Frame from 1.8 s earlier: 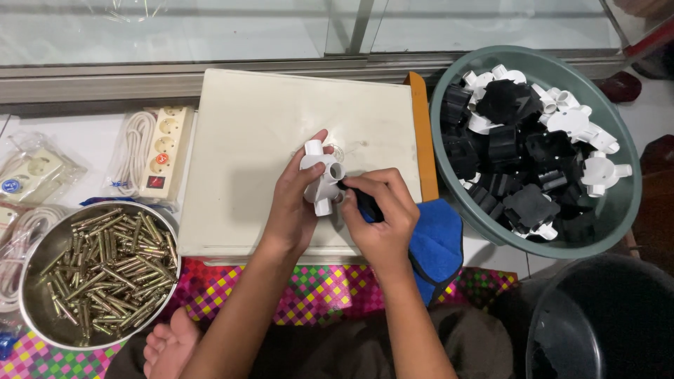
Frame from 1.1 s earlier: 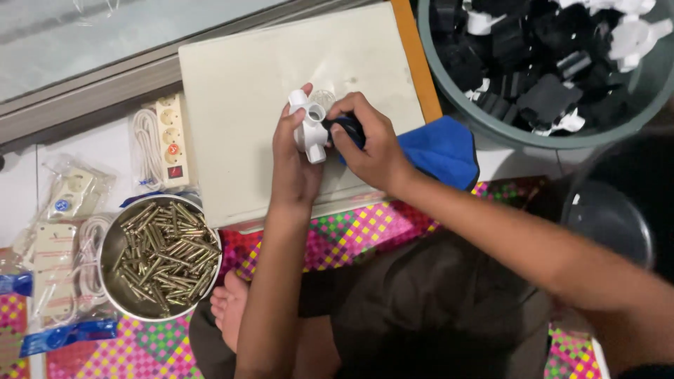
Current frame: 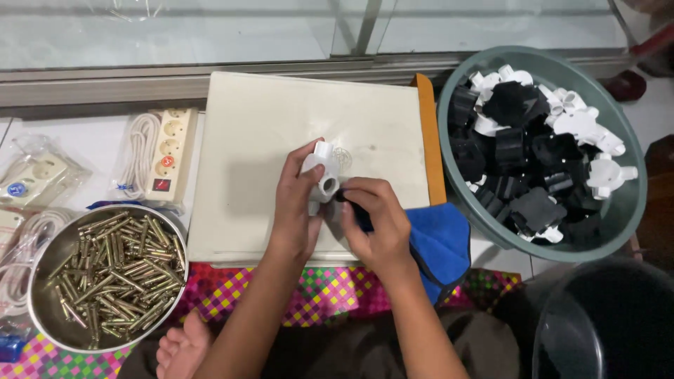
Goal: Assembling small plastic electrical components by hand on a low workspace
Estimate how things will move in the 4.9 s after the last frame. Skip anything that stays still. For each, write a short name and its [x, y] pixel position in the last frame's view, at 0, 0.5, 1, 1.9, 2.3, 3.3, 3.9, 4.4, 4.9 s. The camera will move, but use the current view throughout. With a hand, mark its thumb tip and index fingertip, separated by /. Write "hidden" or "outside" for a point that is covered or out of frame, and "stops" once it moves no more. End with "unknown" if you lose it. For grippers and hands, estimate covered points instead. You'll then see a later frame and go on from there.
white plastic junction box: [323, 175] [302, 168] [304, 171] [323, 161] [328, 166] [336, 154] [347, 155] [342, 154] [346, 164]
blue cloth with black edging: [430, 240] [430, 242] [432, 243] [437, 245] [441, 245] [446, 248] [446, 247] [441, 243] [447, 244]
left hand: [319, 165]/[316, 141] [328, 170]/[301, 137] [330, 172]/[300, 146] [338, 177]/[318, 143] [338, 181]/[315, 157] [331, 180]/[306, 128] [312, 166]/[317, 136] [188, 309]/[188, 322] [359, 250]/[310, 184]
right hand: [342, 200]/[340, 192] [342, 194]/[338, 191] [332, 197]/[342, 196] [347, 184]/[357, 185] [350, 184]/[364, 184] [358, 181]/[375, 180] [371, 178]/[396, 169] [371, 177]/[394, 171] [374, 184]/[399, 181]

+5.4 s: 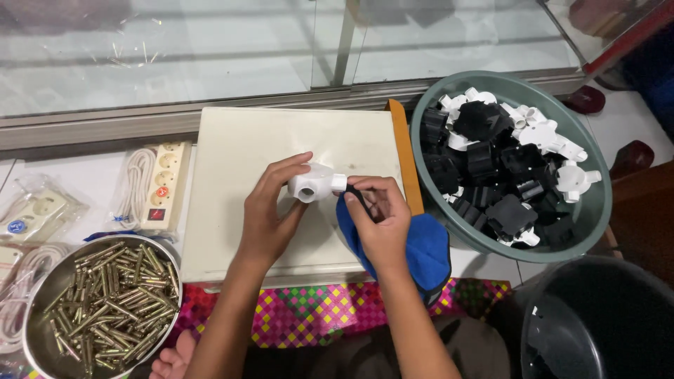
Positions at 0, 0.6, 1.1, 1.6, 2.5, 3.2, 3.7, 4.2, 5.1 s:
white plastic junction box: [314, 182] [314, 201] [315, 185] [321, 188] [325, 196] [320, 204] [317, 192] [313, 188] [310, 185]
blue cloth with black edging: [418, 247] [414, 260] [416, 273] [418, 284] [422, 280] [423, 289] [417, 277] [415, 274] [419, 263]
left hand: [313, 193]/[308, 169] [317, 210]/[306, 191] [315, 203]/[304, 187] [317, 206]/[306, 190] [317, 215]/[302, 182] [318, 223]/[305, 184] [311, 217]/[295, 180] [311, 209]/[294, 173] [306, 204]/[285, 173]
right hand: [347, 194]/[359, 188] [341, 200]/[344, 195] [324, 214]/[323, 208] [330, 228]/[329, 225] [344, 221]/[344, 219] [333, 232]/[330, 220] [329, 231]/[320, 212] [334, 221]/[327, 202] [336, 205]/[323, 191]

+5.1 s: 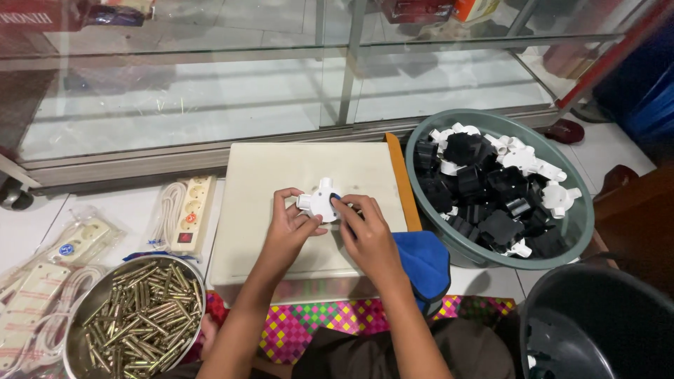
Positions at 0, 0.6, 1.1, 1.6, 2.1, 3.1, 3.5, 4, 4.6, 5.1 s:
left hand: [319, 218]/[302, 195] [322, 219]/[315, 187] [323, 220]/[315, 189] [322, 221]/[315, 188] [320, 217]/[312, 187] [311, 207]/[313, 188] [313, 208]/[316, 186] [311, 205]/[317, 188] [310, 202]/[318, 181] [310, 203]/[317, 183]

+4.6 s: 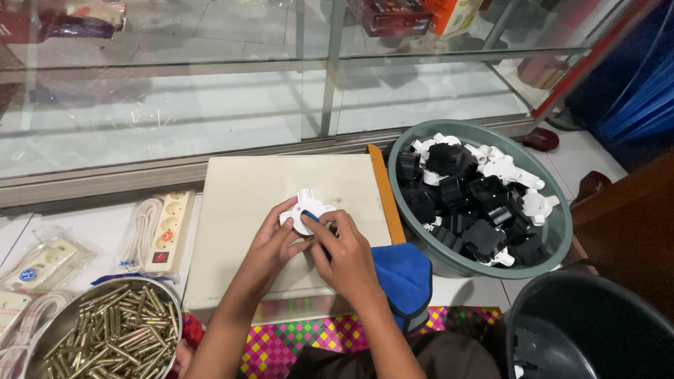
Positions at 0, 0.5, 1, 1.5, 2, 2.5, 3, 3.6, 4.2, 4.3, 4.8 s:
left hand: [292, 218]/[300, 196] [291, 219]/[299, 198] [292, 218]/[299, 198] [292, 218]/[299, 198] [294, 217]/[301, 197] [289, 214]/[294, 193] [286, 213]/[291, 191] [293, 220]/[295, 196] [304, 226]/[303, 200] [306, 228]/[305, 200] [290, 216]/[291, 195]
right hand: [317, 237]/[304, 221] [319, 237]/[303, 222] [324, 233]/[309, 211] [323, 234]/[307, 213] [319, 234]/[303, 212] [322, 232]/[309, 212] [324, 229]/[311, 213] [309, 237]/[303, 229] [328, 220]/[324, 212] [325, 221]/[321, 213] [316, 228]/[310, 216]

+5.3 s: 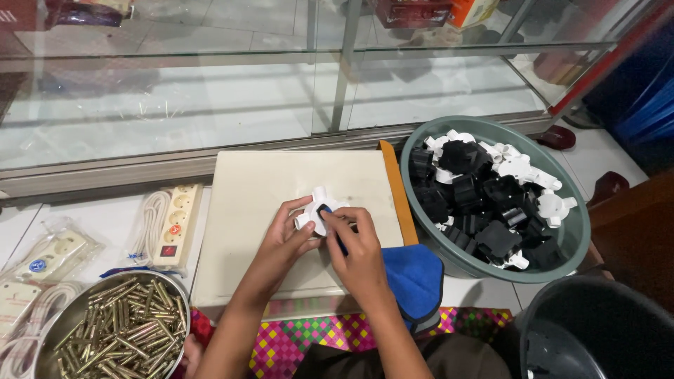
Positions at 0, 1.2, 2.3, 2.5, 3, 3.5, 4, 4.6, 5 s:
left hand: [311, 223]/[311, 198] [300, 213]/[304, 193] [300, 212]/[304, 187] [302, 213]/[305, 192] [321, 227]/[319, 202] [306, 215]/[312, 200] [314, 220]/[314, 197] [322, 228]/[317, 200] [303, 213]/[316, 198]
right hand: [330, 227]/[323, 213] [329, 235]/[316, 220] [327, 234]/[313, 218] [329, 232]/[323, 208] [333, 227]/[326, 204] [334, 229]/[324, 207] [331, 232]/[319, 211] [338, 225]/[332, 201] [331, 232]/[317, 214]

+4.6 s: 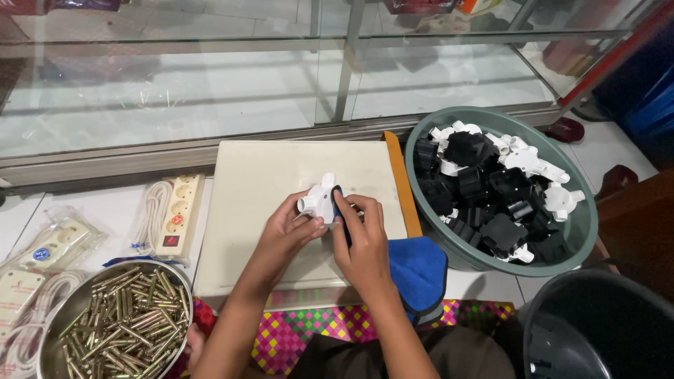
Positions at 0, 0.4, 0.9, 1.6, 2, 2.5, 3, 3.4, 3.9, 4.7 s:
left hand: [324, 219]/[319, 191] [305, 204]/[318, 189] [297, 200]/[312, 187] [308, 206]/[315, 191] [296, 201]/[309, 188] [311, 210]/[318, 194] [298, 201]/[306, 189] [310, 211]/[313, 194] stops
right hand: [341, 217]/[334, 192] [333, 224]/[319, 205] [331, 222]/[324, 200] [330, 224]/[318, 202] [336, 219]/[327, 196] [335, 220]/[324, 197] [334, 223]/[321, 202] [338, 221]/[326, 197] [334, 223]/[319, 210] [340, 217]/[329, 203]

